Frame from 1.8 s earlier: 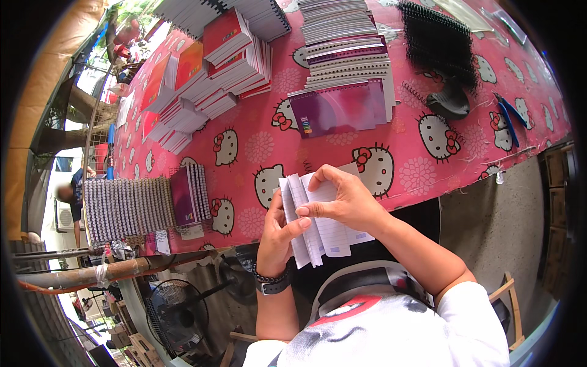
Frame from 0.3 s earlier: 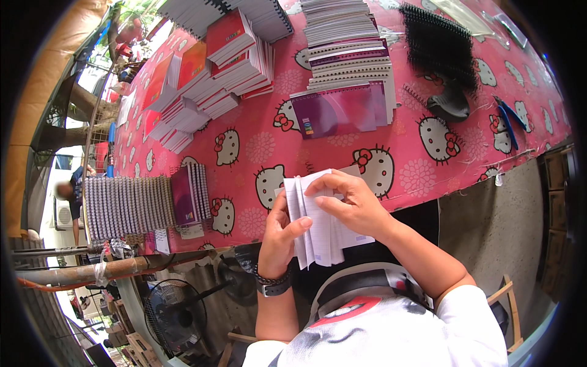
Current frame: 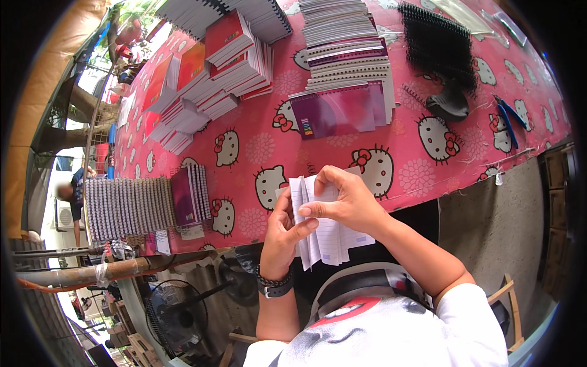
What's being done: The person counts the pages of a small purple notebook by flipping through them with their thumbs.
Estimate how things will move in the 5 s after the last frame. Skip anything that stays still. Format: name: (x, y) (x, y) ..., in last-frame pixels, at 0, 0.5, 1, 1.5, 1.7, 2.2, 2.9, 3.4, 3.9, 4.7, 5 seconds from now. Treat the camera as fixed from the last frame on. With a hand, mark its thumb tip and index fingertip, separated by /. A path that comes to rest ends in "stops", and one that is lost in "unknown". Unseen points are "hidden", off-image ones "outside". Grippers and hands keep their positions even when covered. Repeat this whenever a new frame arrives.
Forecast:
left hand: (316, 221)/(304, 185) (313, 221)/(303, 185) (308, 219)/(303, 186) (303, 217)/(302, 186) (293, 212)/(299, 187) (291, 218)/(299, 191) (311, 219)/(298, 180) (310, 218)/(298, 181) stops

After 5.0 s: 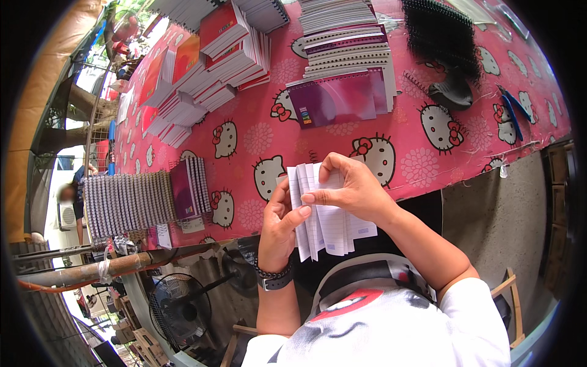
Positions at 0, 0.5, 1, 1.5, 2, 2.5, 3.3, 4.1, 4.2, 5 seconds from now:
left hand: (305, 208)/(301, 176) (302, 208)/(300, 176) (292, 207)/(300, 178) (314, 211)/(302, 175) (318, 212)/(303, 173) (309, 210)/(301, 172) unknown

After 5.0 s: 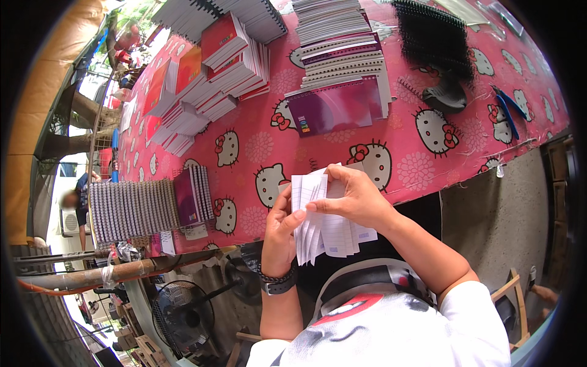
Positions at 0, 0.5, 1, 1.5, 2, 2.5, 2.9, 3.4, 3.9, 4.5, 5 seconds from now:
left hand: (302, 213)/(302, 184) (296, 211)/(303, 185) (309, 216)/(304, 180) (317, 221)/(303, 180) (312, 221)/(302, 181) (308, 222)/(301, 183) (310, 221)/(301, 182) (311, 221)/(302, 183) (306, 220)/(303, 186) (297, 215)/(303, 188) (321, 219)/(304, 180)
right hand: (310, 206)/(319, 188) (331, 197)/(319, 180) (313, 206)/(322, 195) (307, 214)/(318, 196) (307, 213)/(317, 195) (305, 215)/(316, 194) (305, 214)/(317, 194) (307, 212)/(317, 193) (308, 211)/(318, 192) (328, 199)/(320, 190) (307, 210)/(327, 201)

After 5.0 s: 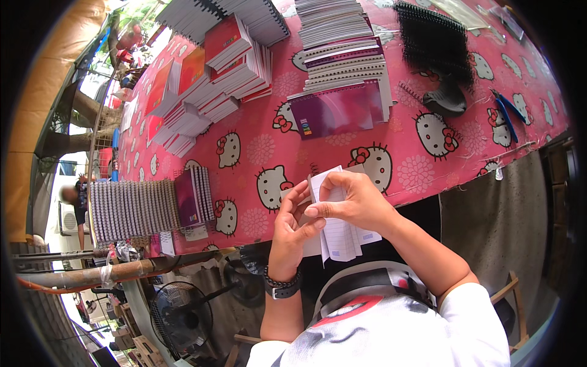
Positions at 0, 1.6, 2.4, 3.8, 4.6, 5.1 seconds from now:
small purple spiral notebook with protruding coil: (336, 223) (330, 208) (323, 194) (205, 6) (134, 85) (338, 158)
left hand: (323, 221)/(305, 183) (326, 229)/(294, 198) (296, 187)/(299, 166) (236, 27)/(224, 20) (133, 88)/(119, 92) (349, 164)/(348, 144)
right hand: (309, 212)/(329, 203) (357, 178)/(355, 176) (353, 166)/(345, 148) (267, 7)/outside (375, 88)/(383, 72) (389, 108)/(383, 105)

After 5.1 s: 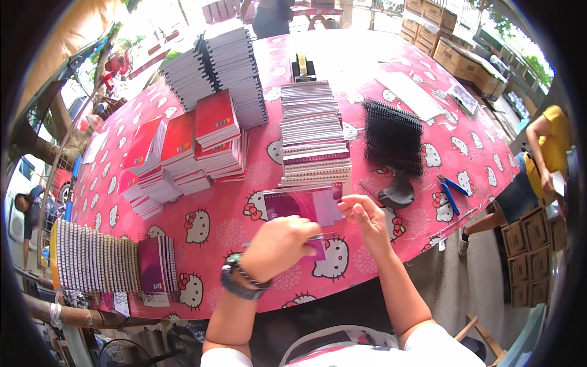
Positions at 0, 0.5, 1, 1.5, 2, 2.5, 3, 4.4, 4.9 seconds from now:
small purple spiral notebook with protruding coil: (307, 249) (226, 252) (226, 252) (226, 252) (226, 252) (234, 250) (233, 259) (281, 279) (320, 251)
small purple unbound notebook: (295, 205) (301, 209) (314, 256) (314, 263) (314, 270) (311, 257) (313, 201) (289, 225) (289, 225)
left hand: (314, 252)/(314, 235) (274, 206)/(264, 188) (300, 260)/(287, 242) (304, 269)/(293, 261) (308, 278)/(301, 269) (224, 241)/(209, 225) (221, 260)/(215, 249) (279, 282)/(262, 275) (171, 265)/(151, 257)
right hand: (351, 205)/(345, 201) (332, 216)/(334, 199) (325, 256)/(327, 245) (327, 259)/(328, 253) (326, 270)/(328, 260) (325, 255)/(330, 246) (329, 199)/(335, 184) (314, 273)/(307, 261) (343, 227)/(344, 215)

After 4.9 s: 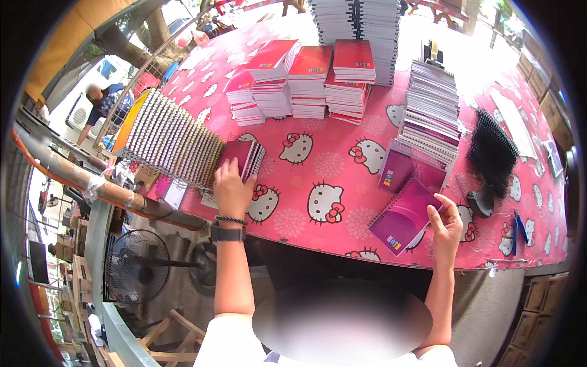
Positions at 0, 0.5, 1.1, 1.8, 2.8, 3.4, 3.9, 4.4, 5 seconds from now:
small purple spiral notebook with protruding coil: (405, 217) (422, 197) stops
small purple spiral notebook: (236, 158) (326, 182) (367, 231) (359, 249) (358, 219) (355, 216) (364, 214) (348, 211) (363, 211)
left hand: (251, 174)/(234, 159) (302, 195)/(312, 179) (347, 235)/(344, 227) (355, 261)/(369, 213) (337, 224)/(339, 206) (329, 223)/(336, 206) (348, 227)/(338, 204) (318, 213)/(305, 187) (345, 226)/(340, 197)
right hand: (431, 207)/(435, 197) (401, 219)/(413, 195) (386, 237)/(389, 226) (373, 239)/(373, 223) (376, 230)/(383, 209) (374, 222)/(376, 208) (352, 227)/(362, 209) (376, 214)/(378, 201) (369, 234)/(374, 211)

